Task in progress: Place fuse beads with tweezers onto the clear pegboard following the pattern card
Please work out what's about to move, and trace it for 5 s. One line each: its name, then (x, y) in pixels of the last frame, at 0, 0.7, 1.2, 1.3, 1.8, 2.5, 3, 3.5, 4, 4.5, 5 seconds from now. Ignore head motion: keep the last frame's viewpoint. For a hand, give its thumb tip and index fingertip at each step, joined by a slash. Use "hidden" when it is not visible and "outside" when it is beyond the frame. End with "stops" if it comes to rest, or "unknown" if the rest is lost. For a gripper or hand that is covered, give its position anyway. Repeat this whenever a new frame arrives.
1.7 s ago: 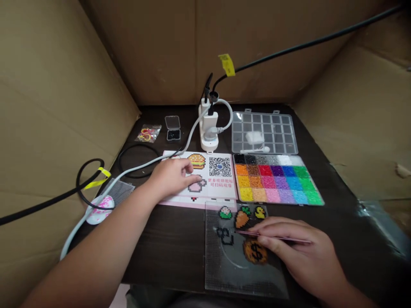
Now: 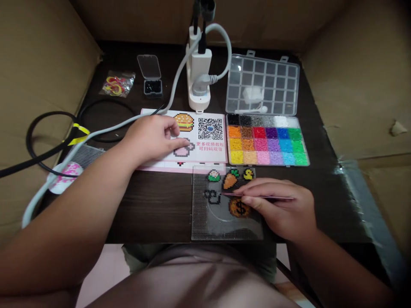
pink tweezers: (258, 196) (253, 200) (253, 199) (256, 198) (270, 192) (272, 190) (302, 174) (304, 148) (306, 124) (303, 124) (301, 125)
right hand: (241, 196)/(240, 198) (237, 199)/(233, 200) (237, 198)/(233, 199) (238, 197)/(236, 198) (251, 187)/(251, 193) (254, 187)/(253, 191) (276, 175)/(274, 178) unknown

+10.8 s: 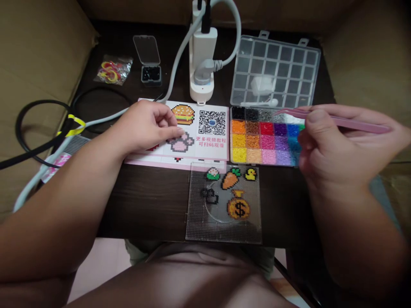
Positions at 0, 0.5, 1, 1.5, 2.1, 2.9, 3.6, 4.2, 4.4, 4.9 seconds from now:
pink tweezers: (334, 121) (335, 120) (336, 120) (336, 116) (367, 108) (371, 106) (361, 101) (374, 99) (370, 103) (373, 97)
left hand: (181, 135)/(173, 131) (182, 135)/(172, 131) (182, 134)/(174, 132) (180, 128)/(173, 132) (160, 113)/(171, 113) (148, 120)/(151, 125) (157, 117)/(151, 126) (150, 117)/(148, 124) (142, 117)/(145, 122) (143, 119)/(148, 124)
right hand: (309, 107)/(307, 112) (309, 108)/(306, 112) (311, 105)/(309, 108) (315, 109)/(315, 109) (380, 98)/(363, 111) (352, 100)/(360, 117) (357, 100)/(364, 105) (385, 94)/(373, 97) (373, 103)/(376, 100) (372, 110)/(382, 101)

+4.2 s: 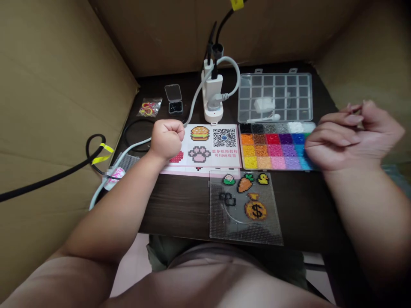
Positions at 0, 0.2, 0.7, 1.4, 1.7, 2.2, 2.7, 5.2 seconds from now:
pink tweezers: (354, 110) (357, 113) (358, 108) (357, 112) (363, 112) (368, 112) (393, 113) (379, 133)
left hand: (179, 137)/(178, 143) (174, 138)/(176, 142) (174, 139)/(178, 142) (197, 147)/(202, 148) (202, 155)/(199, 156) (201, 150)/(200, 151) (202, 151)/(202, 154) (190, 154)/(207, 156)
right hand: (359, 107)/(355, 108) (357, 113)/(362, 110) (359, 118)/(368, 110) (362, 119)/(364, 112) (364, 113)/(368, 105) (372, 114)/(376, 105) (406, 112)/(407, 104) (395, 123)/(388, 96)

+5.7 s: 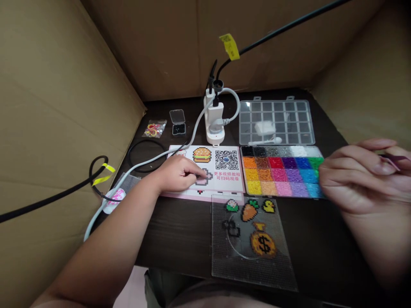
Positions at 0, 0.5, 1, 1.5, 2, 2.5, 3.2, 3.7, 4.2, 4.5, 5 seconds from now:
pink tweezers: (389, 163) (374, 156) (329, 154) (298, 159) (283, 154) (279, 153) (280, 153) (316, 160) (317, 161) (313, 161) (308, 167)
right hand: (409, 161)/(410, 135) (367, 158)/(366, 146) (329, 152)/(341, 152) (288, 156)/(290, 151) (269, 150)/(265, 150) (265, 150)/(261, 150) (266, 149)/(264, 149) (287, 154)/(289, 152) (289, 157)/(292, 154) (285, 158)/(289, 155) (282, 163)/(284, 161)

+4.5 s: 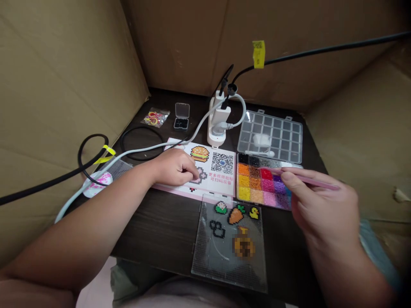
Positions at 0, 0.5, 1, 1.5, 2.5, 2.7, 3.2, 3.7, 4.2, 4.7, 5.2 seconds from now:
pink tweezers: (303, 178) (298, 182) (283, 237) (273, 236) (268, 237) (266, 239) (257, 242) stops
right hand: (280, 171)/(283, 169) (276, 175)/(278, 173) (263, 231)/(260, 233) (254, 232)/(250, 236) (254, 231)/(249, 234) (252, 237)/(247, 239) (250, 241)/(241, 244) (247, 239)/(237, 242) stops

